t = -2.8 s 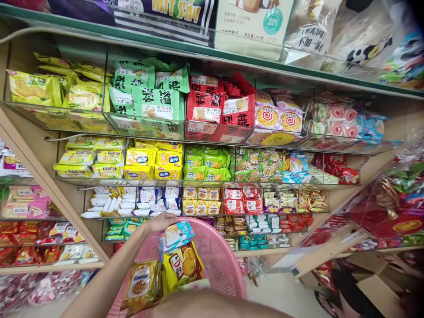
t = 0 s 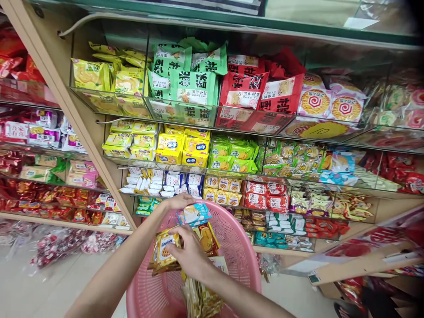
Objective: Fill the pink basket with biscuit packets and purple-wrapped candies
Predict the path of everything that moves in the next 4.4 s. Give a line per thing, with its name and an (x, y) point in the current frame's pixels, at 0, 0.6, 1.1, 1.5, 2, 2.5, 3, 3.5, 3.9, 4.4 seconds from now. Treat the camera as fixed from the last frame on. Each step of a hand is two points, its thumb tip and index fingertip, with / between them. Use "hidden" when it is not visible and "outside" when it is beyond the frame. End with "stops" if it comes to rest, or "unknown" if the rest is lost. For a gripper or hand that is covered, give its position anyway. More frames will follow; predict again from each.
pink plastic basket: (193, 268) (192, 266) (194, 266) (193, 265) (190, 265) (195, 256) (200, 254) (197, 256) stops
yellow Cookies packet: (167, 247) (164, 245) (162, 249) (162, 247) (163, 247) (168, 238) (175, 235) (171, 240) (171, 237) (174, 237)
left hand: (199, 201)/(193, 207) (200, 202)/(195, 208) (199, 201)/(195, 207) (199, 202)/(194, 208) (198, 202)/(193, 207) (202, 200)/(198, 207) (207, 201)/(204, 207) (204, 202)/(200, 209) stops
right hand: (170, 247)/(167, 235) (166, 265)/(162, 231) (173, 256)/(165, 236) (162, 259)/(161, 243) (155, 257)/(157, 238) (161, 246)/(163, 232) (162, 246)/(163, 230) (156, 256)/(154, 242) (156, 248)/(157, 232) (157, 249)/(158, 231)

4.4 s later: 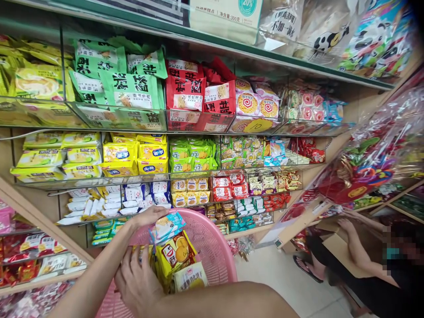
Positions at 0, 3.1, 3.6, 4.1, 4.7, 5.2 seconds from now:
yellow Cookies packet: (140, 261) (137, 271) (139, 269) (137, 269) (136, 269) (131, 275)
left hand: (172, 211)/(169, 219) (170, 216)/(166, 224) (170, 216)/(166, 224) (168, 215)/(163, 224) (167, 214)/(164, 223) (163, 217)/(162, 225)

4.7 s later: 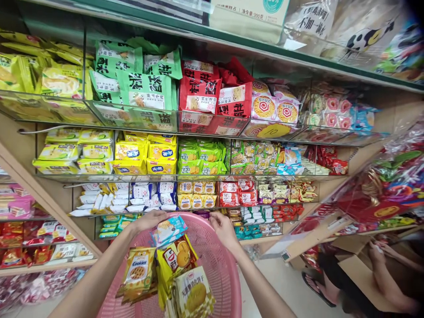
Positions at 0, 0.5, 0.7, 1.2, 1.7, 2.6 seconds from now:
pink plastic basket: (172, 276) (170, 277) (165, 283) (159, 300) (161, 292) (158, 298)
yellow Cookies packet: (138, 269) (132, 274) (126, 282) (122, 289) stops
left hand: (172, 215)/(169, 223) (168, 218)/(166, 226) (162, 219)/(161, 227) (159, 222)/(155, 231) (161, 221)/(159, 228) (161, 220)/(160, 228)
right hand: (211, 218)/(208, 216) (210, 193)/(208, 189) (205, 184)/(205, 182) (205, 184)/(204, 183) (211, 183)/(210, 180) (223, 191)/(224, 192)

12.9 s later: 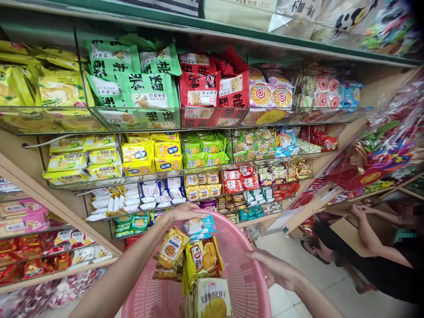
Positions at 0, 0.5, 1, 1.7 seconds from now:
pink plastic basket: (197, 276) (212, 281) (226, 268) (229, 276)
yellow Cookies packet: (172, 246) (195, 234) (213, 226) (219, 227)
left hand: (206, 216)/(201, 219) (232, 209)/(224, 216) (214, 241)/(228, 213) (218, 250)/(226, 216)
right hand: (247, 253)/(242, 255) (265, 277)/(261, 271) (282, 287)/(274, 277) (287, 295)/(280, 286)

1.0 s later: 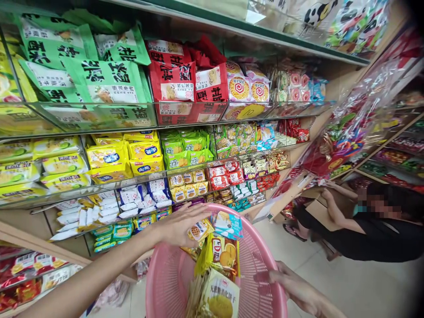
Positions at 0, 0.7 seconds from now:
left hand: (201, 245)/(214, 214) (206, 253)/(212, 216)
right hand: (269, 278)/(261, 269) (274, 284)/(267, 276)

